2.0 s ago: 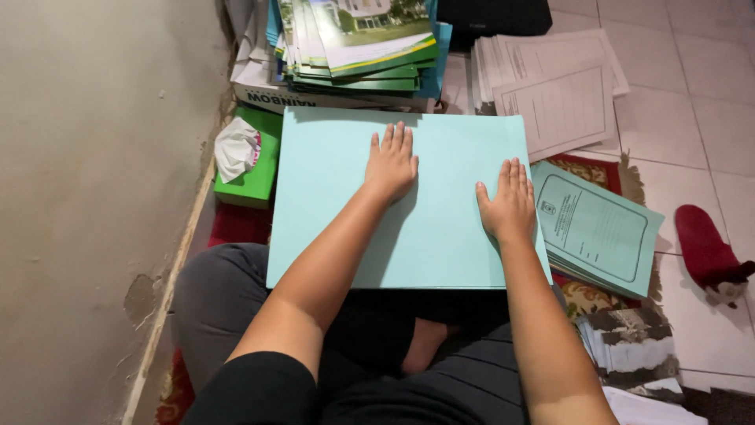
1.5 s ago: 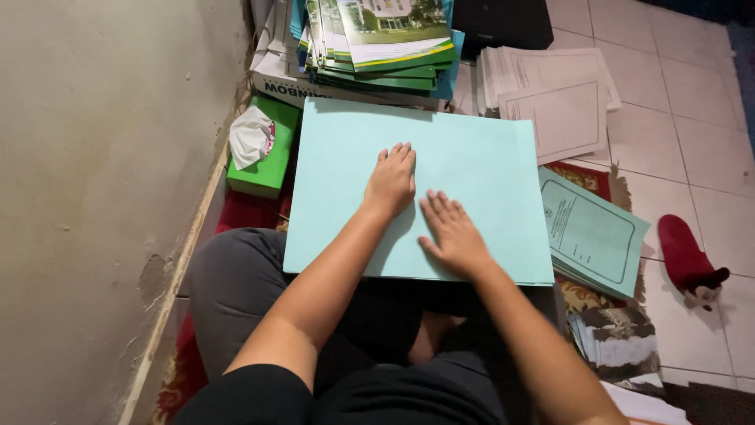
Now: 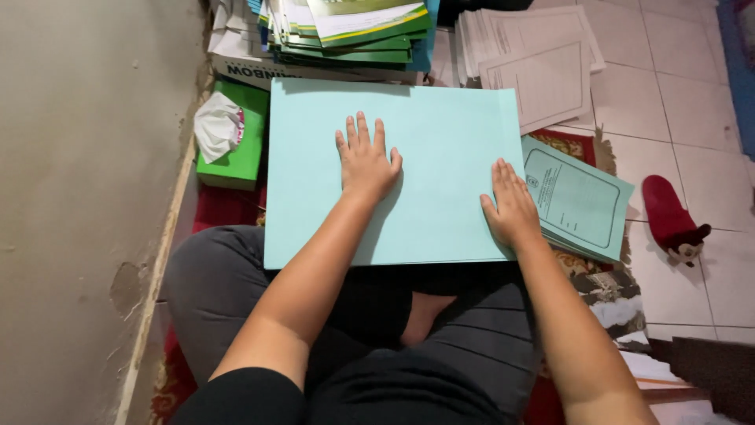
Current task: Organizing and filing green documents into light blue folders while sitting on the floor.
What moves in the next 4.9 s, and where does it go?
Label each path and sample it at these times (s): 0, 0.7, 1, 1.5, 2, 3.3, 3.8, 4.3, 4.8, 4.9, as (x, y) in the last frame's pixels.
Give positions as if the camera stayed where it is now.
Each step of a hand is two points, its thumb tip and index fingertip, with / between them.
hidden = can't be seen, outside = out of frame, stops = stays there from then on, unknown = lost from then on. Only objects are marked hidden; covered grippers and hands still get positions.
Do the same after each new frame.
left hand: (393, 152)/(377, 123) (395, 149)/(374, 119) (402, 149)/(382, 120) (415, 226)/(417, 196) (422, 113)/(412, 93) (395, 155)/(381, 124) (395, 162)/(390, 134) (412, 132)/(396, 106) (420, 110)/(400, 91) (419, 112)/(402, 91)
right hand: (481, 195)/(495, 164) (471, 113)/(490, 90) (479, 159)/(506, 140) (476, 168)/(506, 152) (480, 171)/(511, 155) (391, 134)/(393, 105) (464, 131)/(485, 113) (474, 163)/(494, 142) stops

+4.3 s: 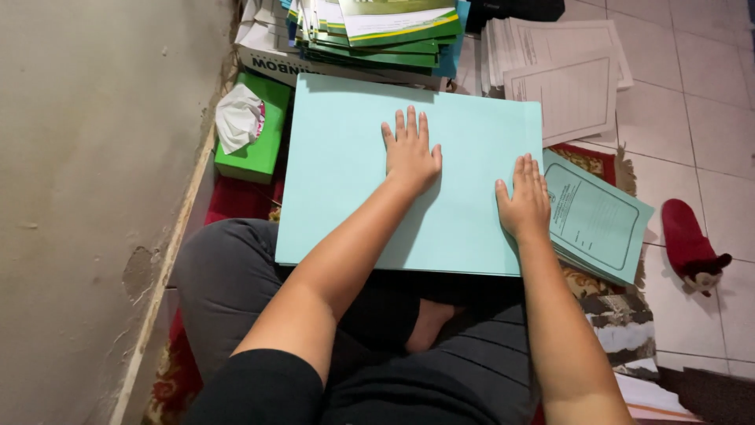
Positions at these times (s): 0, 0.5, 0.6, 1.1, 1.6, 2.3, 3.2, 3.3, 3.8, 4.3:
left hand: (437, 147)/(422, 118) (446, 124)/(426, 103) (446, 127)/(428, 103) (448, 201)/(442, 169) outside/(313, 419) (475, 273)/(462, 267) (467, 180)/(461, 147) (465, 180)/(461, 147) (460, 180)/(454, 147) (460, 177)/(454, 145)
right hand: (498, 182)/(520, 161) (497, 183)/(518, 161) (497, 183)/(518, 161) (501, 185)/(522, 164) (509, 190)/(531, 167) (511, 189)/(523, 172) (548, 226)/(549, 221) (535, 231)/(536, 225) (523, 227)/(526, 225) (539, 208)/(539, 209)

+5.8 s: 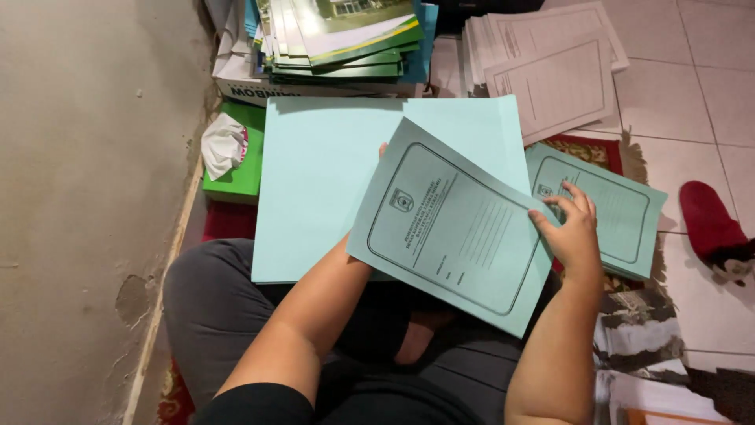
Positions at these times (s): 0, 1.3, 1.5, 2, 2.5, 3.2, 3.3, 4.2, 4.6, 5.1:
light blue-green paper folder with printed cover: (454, 224) (453, 191) (454, 194) (447, 194) (449, 193) (447, 193) (444, 194) (400, 168) (360, 211) (380, 193)
left hand: (421, 166)/(420, 139) (404, 199)/(403, 167) (407, 209)/(403, 168) (403, 200)/(398, 163) (407, 205)/(399, 162) (409, 205)/(398, 162) (409, 205)/(397, 162) (360, 165)/(367, 140) (366, 201)/(372, 160) (398, 204)/(402, 175)
right hand: (530, 214)/(543, 207) (530, 239)/(535, 213) (529, 245)/(534, 218) (522, 241)/(529, 214) (525, 241)/(531, 214) (508, 240)/(524, 209) (509, 231)/(519, 204) (429, 228)/(431, 196) (402, 237)/(404, 199) (410, 227)/(405, 195)

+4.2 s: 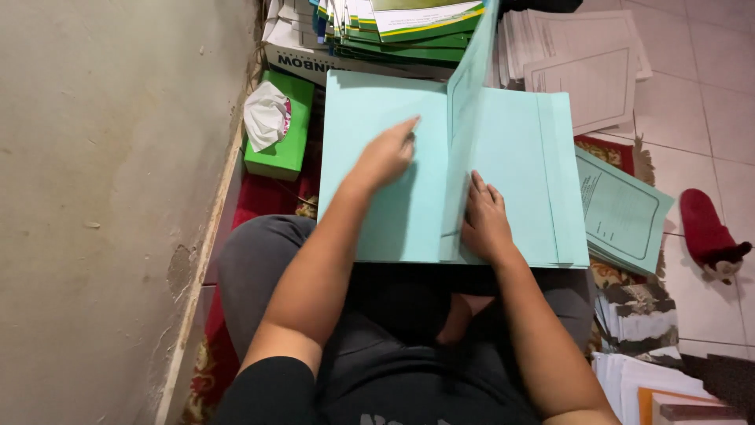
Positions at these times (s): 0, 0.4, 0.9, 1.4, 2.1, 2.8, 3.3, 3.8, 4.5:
light blue-green paper folder with printed cover: (465, 148) (447, 179) (441, 171) (441, 175) stops
left hand: (410, 143)/(417, 120) (456, 171)/(461, 133) (441, 186)/(446, 158) (429, 180)/(432, 148) (429, 177)/(424, 147) (421, 178)/(420, 145) (417, 178)/(413, 137) (428, 173)/(418, 142) (441, 177)/(424, 144)
right hand: (462, 214)/(467, 183) (441, 219)/(445, 182) (448, 210)/(445, 179) (436, 162)/(433, 133) (432, 164)/(436, 135) (432, 149)/(439, 119) (427, 120)/(436, 95) (439, 158)/(451, 131) (500, 158)/(528, 145)

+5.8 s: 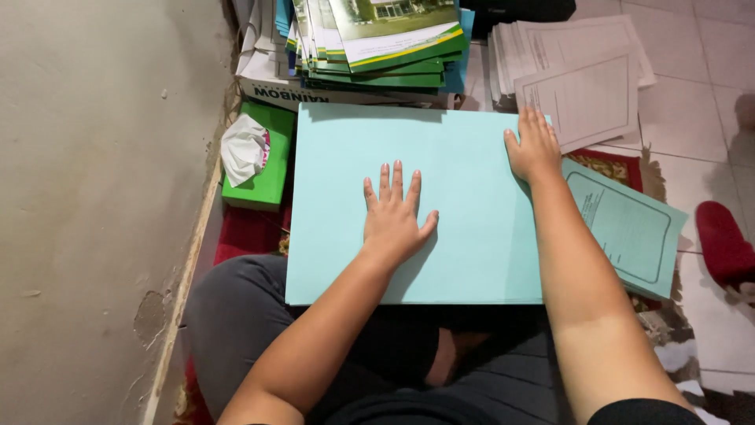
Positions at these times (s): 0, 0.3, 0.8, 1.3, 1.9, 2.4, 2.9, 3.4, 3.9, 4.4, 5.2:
left hand: (434, 213)/(416, 176) (432, 208)/(414, 173) (430, 205)/(416, 172) (429, 207)/(414, 175) (428, 207)/(413, 174) (427, 203)/(411, 170) (424, 203)/(408, 172) (423, 203)/(406, 171) (457, 259)/(461, 223) (445, 141)/(429, 117) (438, 178)/(426, 148)
right hand: (506, 131)/(524, 109) (506, 142)/(527, 120) (516, 235)/(547, 214) (494, 165)/(527, 146) (500, 134)/(530, 119) (520, 222)/(551, 204) (501, 177)/(535, 160) (499, 157)/(531, 141) (517, 198)/(550, 180) (518, 201)/(549, 183) (515, 224)/(544, 200)

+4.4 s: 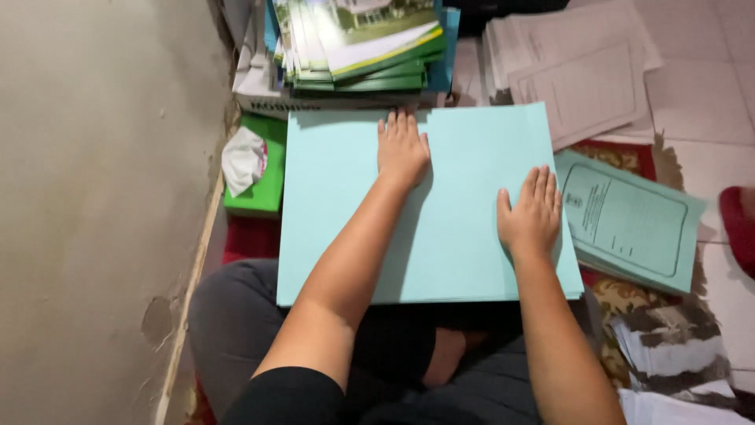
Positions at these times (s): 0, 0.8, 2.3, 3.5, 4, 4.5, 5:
left hand: (425, 132)/(409, 110) (414, 169)/(402, 141) (431, 208)/(432, 178) (439, 166)/(419, 138) (442, 231)/(417, 193) (443, 206)/(414, 170) (442, 210)/(419, 175)
right hand: (501, 188)/(535, 168) (497, 212)/(529, 185) (496, 210)/(519, 181) (492, 209)/(516, 183) (498, 199)/(530, 177) (576, 239)/(575, 231) (535, 245)/(544, 236)

